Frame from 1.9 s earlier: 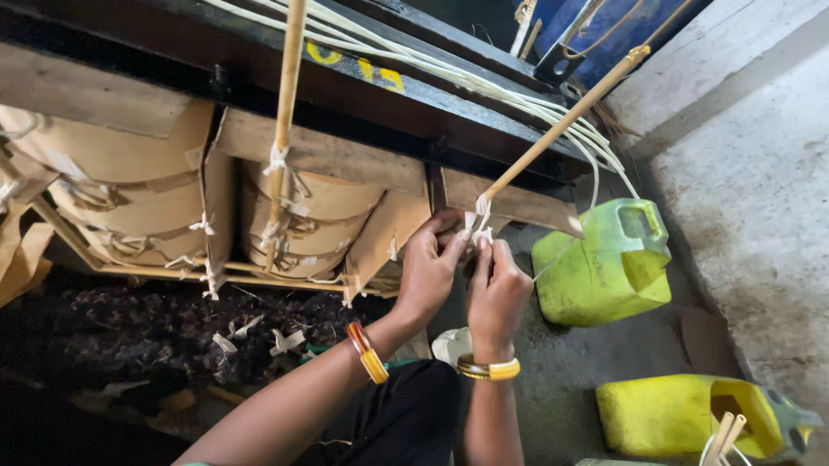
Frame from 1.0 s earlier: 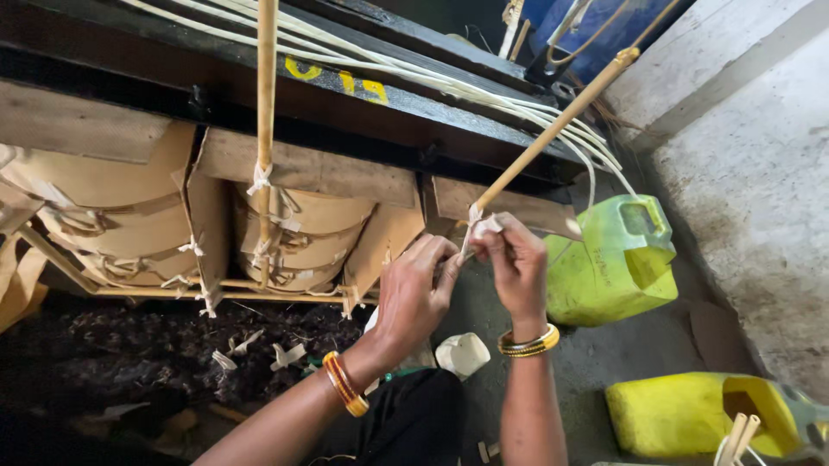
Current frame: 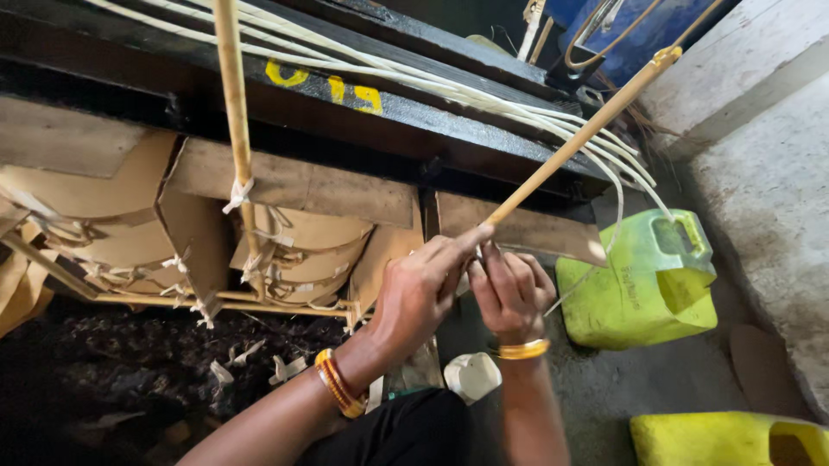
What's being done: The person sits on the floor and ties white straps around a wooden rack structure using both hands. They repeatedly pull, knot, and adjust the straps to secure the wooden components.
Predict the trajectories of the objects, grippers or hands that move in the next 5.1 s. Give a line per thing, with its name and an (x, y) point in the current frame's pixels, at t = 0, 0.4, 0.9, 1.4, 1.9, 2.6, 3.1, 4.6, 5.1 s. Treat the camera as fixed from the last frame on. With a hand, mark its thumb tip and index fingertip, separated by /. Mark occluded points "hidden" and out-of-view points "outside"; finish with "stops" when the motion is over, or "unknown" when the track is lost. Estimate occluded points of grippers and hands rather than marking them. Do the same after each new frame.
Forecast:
white cloth strap: (464, 278) (461, 306) (490, 260) (393, 357) (378, 347) (421, 364) (416, 357) (344, 406) outside
green-handled cutters: hidden hidden hidden hidden hidden (514, 302) (510, 289) (420, 358) (420, 358)
left hand: (462, 277)/(480, 232) (462, 279)/(461, 270) (458, 285)/(466, 269) (496, 274)/(497, 267) (479, 270)/(476, 267) (468, 265)/(482, 287) (466, 267)/(484, 283) (232, 428)/(230, 411) outside/(348, 437)
right hand: (474, 258)/(474, 258) (509, 256)/(507, 252) (534, 225)/(529, 228) (424, 331)/(437, 319) (429, 347)/(434, 346) (507, 328)/(500, 327) (516, 304)/(522, 300) (365, 389)/(368, 385) outside/(380, 444)

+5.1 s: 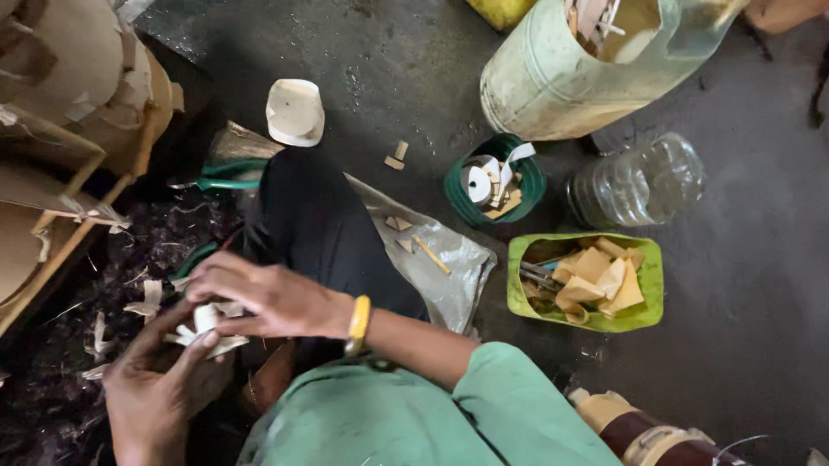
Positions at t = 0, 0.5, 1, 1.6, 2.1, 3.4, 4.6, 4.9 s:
white cloth strap: (210, 326) (269, 278) (392, 206) (498, 212) stops
long brown paper strip: (622, 287) (622, 287) (622, 287) (622, 287) (641, 244) outside (242, 269) (212, 325)
short brown paper piece: hidden hidden hidden hidden (625, 247) outside (137, 344) (139, 389)
left hand: (208, 335)/(188, 305) (220, 302)/(223, 269) (280, 312)/(258, 263) (211, 380)/(203, 369) (211, 368)/(200, 362) outside (125, 274)/(114, 266) (219, 281)/(180, 231)
right hand: (215, 334)/(190, 292) (329, 275)/(302, 251) (391, 208)/(384, 194) (535, 182)/(546, 175) (669, 253)/(689, 251) (45, 449)/(36, 447) (405, 165)/(411, 167) (391, 174)/(398, 175)

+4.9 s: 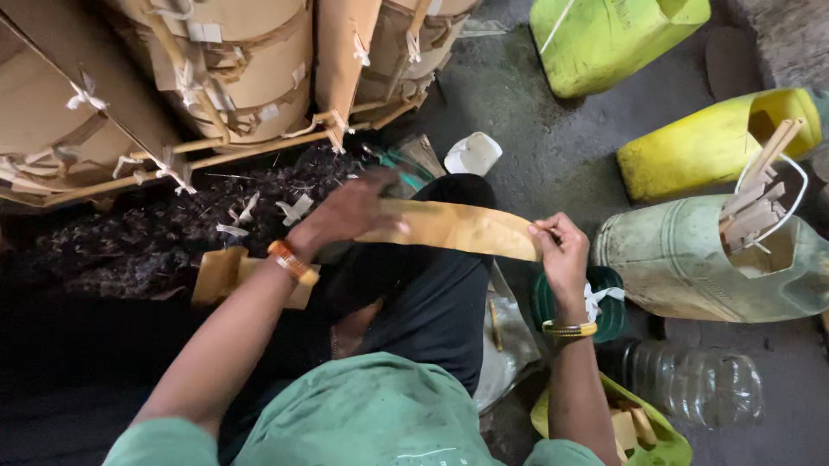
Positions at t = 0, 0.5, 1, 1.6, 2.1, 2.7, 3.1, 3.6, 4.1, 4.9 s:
long brown paper strip: (453, 227) (458, 221) (457, 226) (457, 231) (473, 228) (460, 237) (454, 246) (358, 225) (177, 272) (148, 331)
left hand: (395, 223)/(394, 178) (375, 196)/(383, 190) (381, 204)/(382, 204) (400, 217)/(399, 188) (386, 219)/(402, 211) (382, 233)/(397, 222) (406, 245)/(417, 241) (260, 278)/(282, 267) (187, 259)/(200, 261) (196, 226)/(202, 220)
right hand: (532, 230)/(536, 233) (535, 243)/(538, 238) (530, 254)/(525, 249) (516, 249)/(514, 249) (547, 261)/(543, 255) (517, 252)/(514, 244) (485, 243)/(482, 236) (471, 165)/(479, 131) (450, 201)/(460, 171) (358, 179)/(349, 141)

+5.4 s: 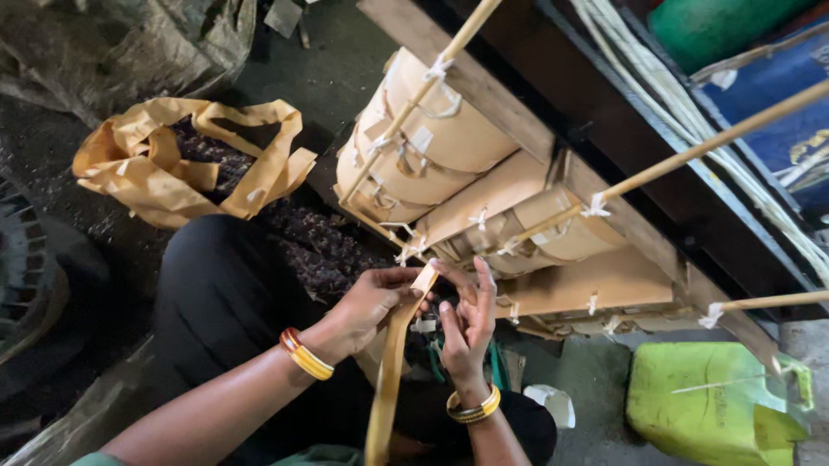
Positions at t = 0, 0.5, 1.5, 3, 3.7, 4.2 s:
long brown paper strip: (391, 356) (403, 315) (426, 234) (492, 236) (378, 223) (350, 99)
left hand: (420, 284)/(428, 271) (447, 299)/(447, 304) (407, 119)/(418, 97) (415, 150)/(410, 129) (418, 144)/(419, 139) (418, 144)/(427, 125)
right hand: (441, 299)/(473, 253) (444, 258)/(448, 227) (441, 174)/(436, 173) (427, 175)/(433, 182) (440, 151)/(431, 143) (442, 175)/(470, 140)

